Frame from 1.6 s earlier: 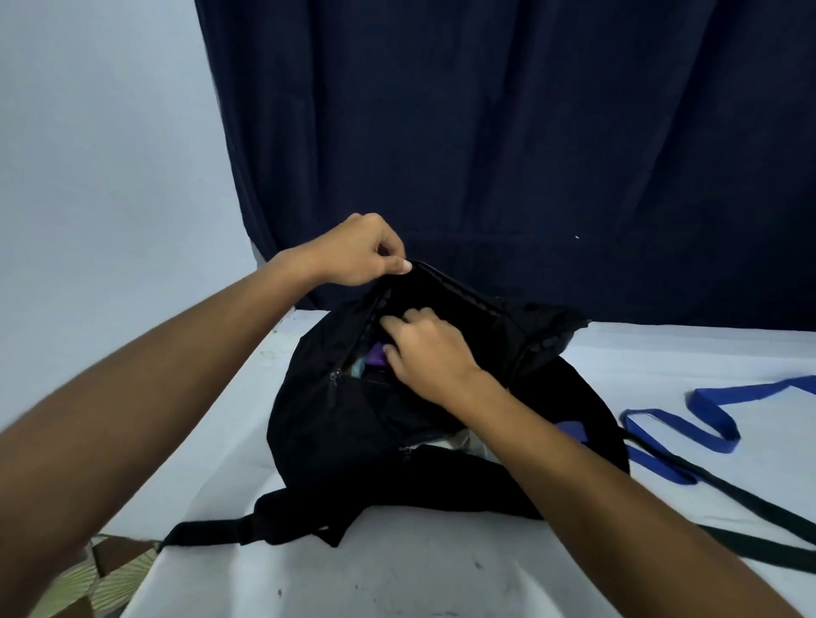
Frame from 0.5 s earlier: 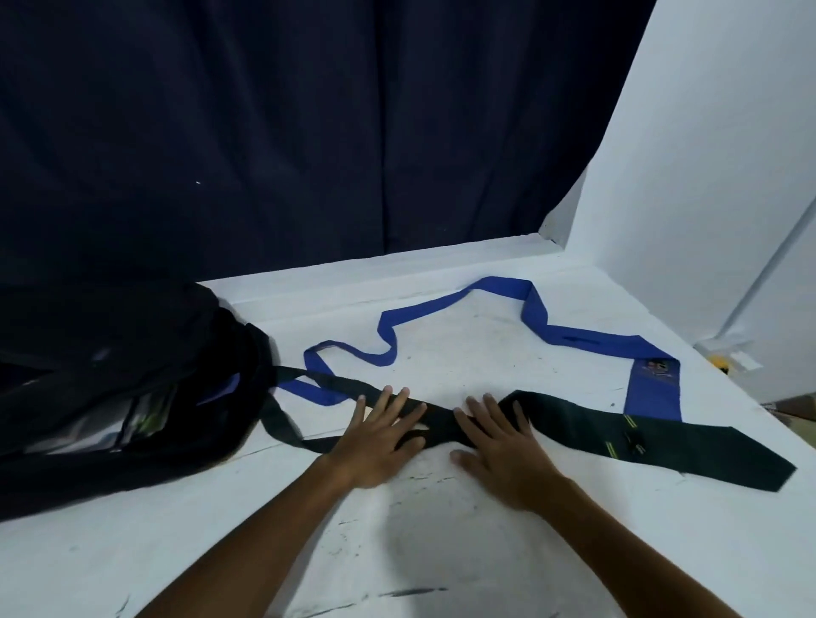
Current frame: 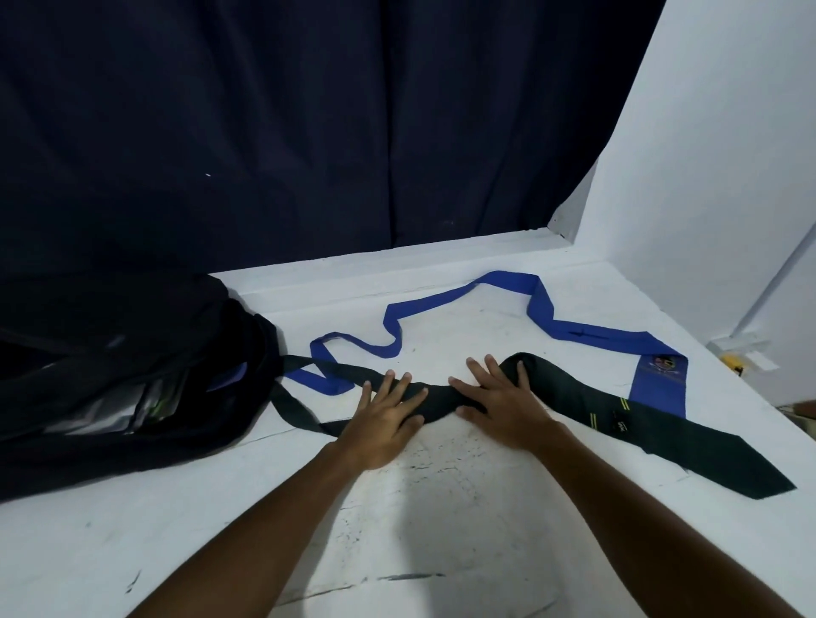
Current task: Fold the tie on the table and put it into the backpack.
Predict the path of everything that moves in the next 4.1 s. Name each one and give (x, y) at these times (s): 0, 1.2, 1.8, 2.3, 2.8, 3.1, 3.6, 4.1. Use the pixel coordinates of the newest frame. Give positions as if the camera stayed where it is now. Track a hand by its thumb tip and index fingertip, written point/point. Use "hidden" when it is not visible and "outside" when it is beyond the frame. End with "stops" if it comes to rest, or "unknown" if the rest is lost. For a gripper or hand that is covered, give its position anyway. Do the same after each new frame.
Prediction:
dark green necktie: (504, 382) (409, 379) (431, 374) (382, 356) (361, 373) (350, 359) (370, 343) (354, 356)
left hand: (424, 416)/(425, 385) (330, 280)/(338, 300) (338, 276)/(359, 311) (348, 286)/(388, 308) (299, 260)/(359, 283) (310, 263)/(369, 292) (374, 306)/(396, 313) (366, 325)/(376, 329)
right hand: (458, 405)/(450, 377) (388, 363)/(380, 353) (414, 314)/(396, 280) (387, 303)/(385, 257) (352, 342)/(338, 320) (351, 319)/(329, 297) (385, 275)/(376, 262) (388, 272)/(395, 271)

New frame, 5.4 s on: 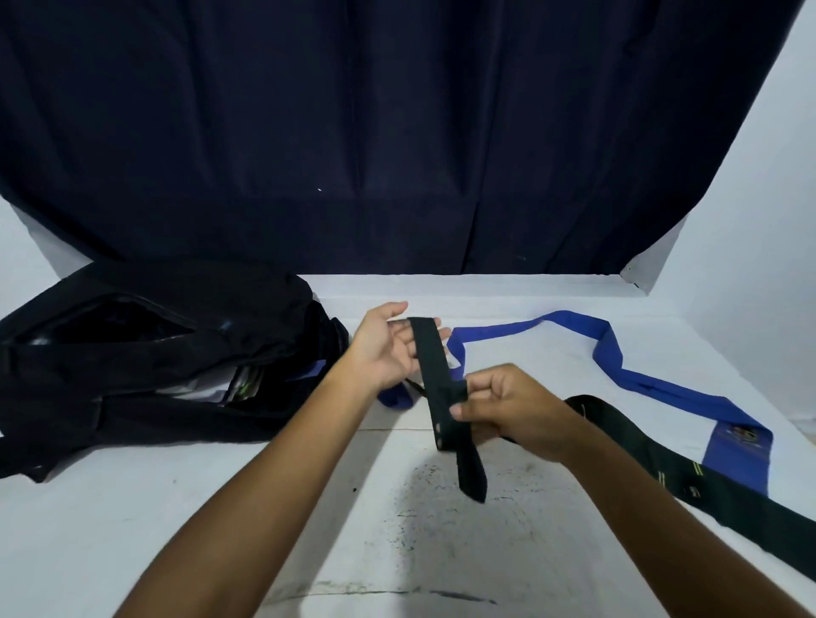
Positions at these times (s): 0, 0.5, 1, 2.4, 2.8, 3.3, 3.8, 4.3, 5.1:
dark green necktie: (444, 395) (460, 391) (448, 389) (460, 362) (447, 366) (456, 373) (472, 358) (502, 325) (498, 293)
left hand: (410, 309)/(432, 325) (449, 345)/(467, 331) (457, 398)/(455, 323) (467, 342)/(481, 342) (455, 352)/(466, 348) (464, 360)/(474, 355) (426, 363)/(443, 380) (472, 366)/(490, 374) (449, 307)/(468, 311)
right hand: (452, 411)/(437, 406) (464, 373)/(458, 364) (447, 366)/(460, 356) (459, 316)/(451, 284) (478, 318)/(460, 314) (464, 330)/(454, 311) (475, 314)/(471, 294) (526, 255)/(524, 234) (511, 229)/(507, 209)

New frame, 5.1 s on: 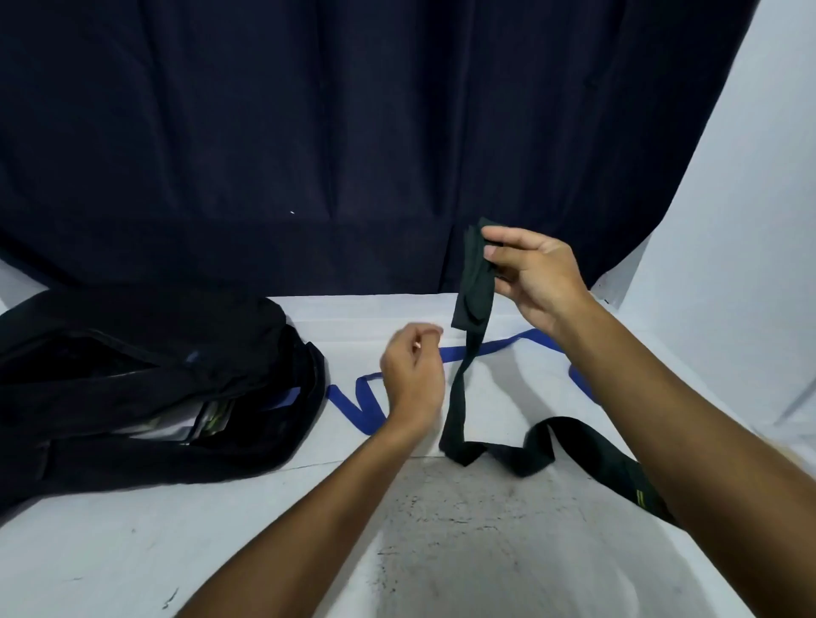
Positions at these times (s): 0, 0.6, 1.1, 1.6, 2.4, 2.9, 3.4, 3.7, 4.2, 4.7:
dark green necktie: (474, 319) (502, 303) (436, 256) (445, 301) (432, 411) (436, 399) (432, 410) (431, 409) (431, 415) (426, 415)
left hand: (425, 333)/(445, 336) (471, 406)/(464, 408) (354, 296)/(318, 318) (424, 345)/(448, 369) (400, 312)/(411, 317) (428, 355)/(446, 340) (436, 405)/(440, 337) (436, 410)/(430, 332) (445, 408)/(435, 336) (433, 405)/(435, 341)
right hand: (485, 255)/(481, 235) (541, 218)/(538, 193) (523, 182)/(520, 158) (461, 236)/(452, 217) (441, 397)/(425, 379) (445, 372)/(434, 348) (431, 376)/(418, 355) (429, 379)/(419, 358) (418, 379)/(410, 360) (414, 379)/(402, 357)

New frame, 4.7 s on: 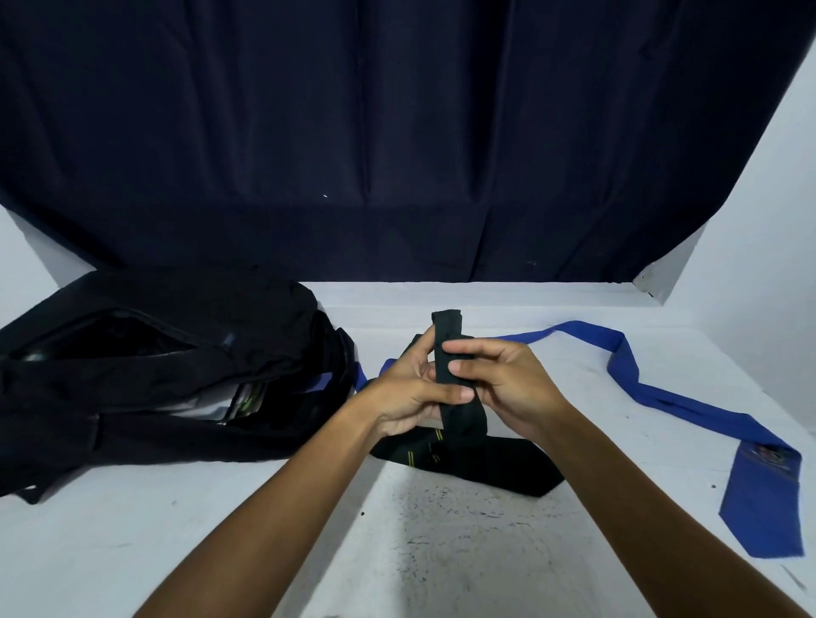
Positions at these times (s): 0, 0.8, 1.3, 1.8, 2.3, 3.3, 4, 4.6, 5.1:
dark green necktie: (462, 408) (470, 359) (497, 293) (509, 282) (541, 281) (510, 289) (488, 343) (477, 341) (485, 341)
left hand: (470, 397)/(472, 332) (453, 331)/(485, 346) (450, 358)/(447, 353) (486, 292)/(482, 256) (503, 372)/(497, 377) (490, 301)/(501, 305) (493, 304)/(505, 324) (488, 334)/(489, 322) (497, 341)/(500, 324)
right hand: (450, 370)/(439, 347) (485, 299)/(476, 272) (555, 238)/(552, 215) (547, 234)/(531, 198) (620, 186)/(620, 156) (552, 228)/(534, 195) (500, 299)/(499, 265) (494, 311)/(487, 293) (496, 301)/(487, 274)

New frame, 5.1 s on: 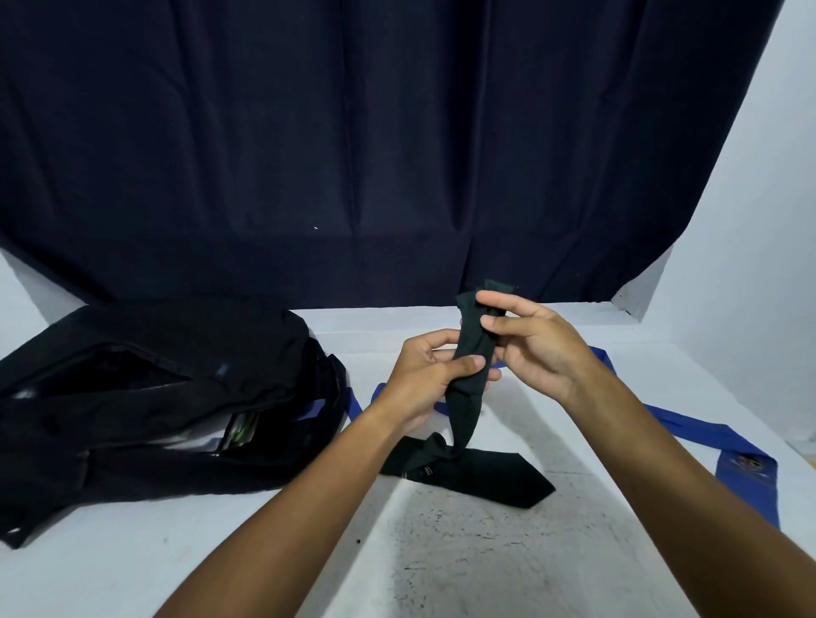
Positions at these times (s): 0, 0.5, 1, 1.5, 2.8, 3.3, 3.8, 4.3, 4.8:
dark green necktie: (472, 363) (477, 362) (519, 277) (533, 297) (472, 363) (471, 377) (463, 376) (472, 375) (495, 307)
left hand: (483, 362)/(485, 346) (472, 344)/(485, 371) (393, 328)/(401, 364) (494, 488)/(437, 490) (434, 281)/(468, 291) (484, 343)/(492, 322) (478, 392)/(480, 326) (472, 337)/(474, 338) (438, 270)/(477, 295)
right hand: (480, 324)/(471, 299) (494, 307)/(488, 283) (596, 215)/(599, 190) (583, 205)/(587, 182) (502, 349)/(488, 327) (472, 345)/(463, 326) (468, 354)/(457, 332) (477, 343)/(467, 321) (519, 243)/(510, 216)

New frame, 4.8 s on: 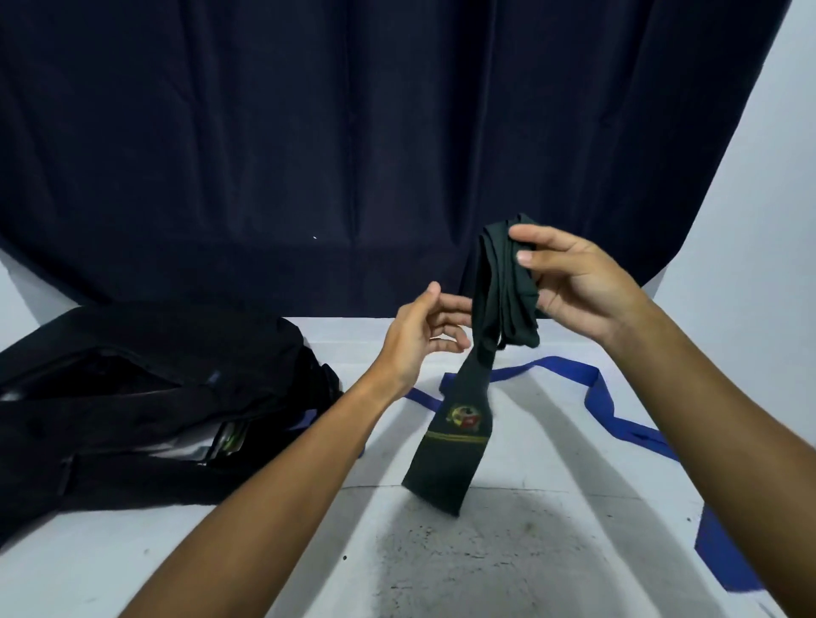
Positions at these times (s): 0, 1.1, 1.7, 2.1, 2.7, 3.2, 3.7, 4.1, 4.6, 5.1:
dark green necktie: (491, 325) (468, 338) (465, 361) (457, 361) (465, 365) (462, 372) (479, 351) (457, 360) (453, 403) (452, 391)
left hand: (435, 285)/(473, 311) (428, 264)/(492, 294) (485, 326)/(493, 324) (469, 326)/(476, 318) (481, 334)/(489, 322) (478, 344)/(488, 334) (433, 336)/(435, 372) (396, 323)/(456, 345) (402, 325)/(446, 339) (463, 370)/(477, 348)
right hand: (516, 262)/(508, 236) (496, 245)/(484, 219) (478, 288)/(467, 269) (491, 308)/(479, 288) (480, 327)/(456, 303) (476, 325)/(456, 290) (489, 284)/(491, 253) (459, 333)/(452, 307) (464, 408)/(447, 385) (453, 375)/(443, 353)

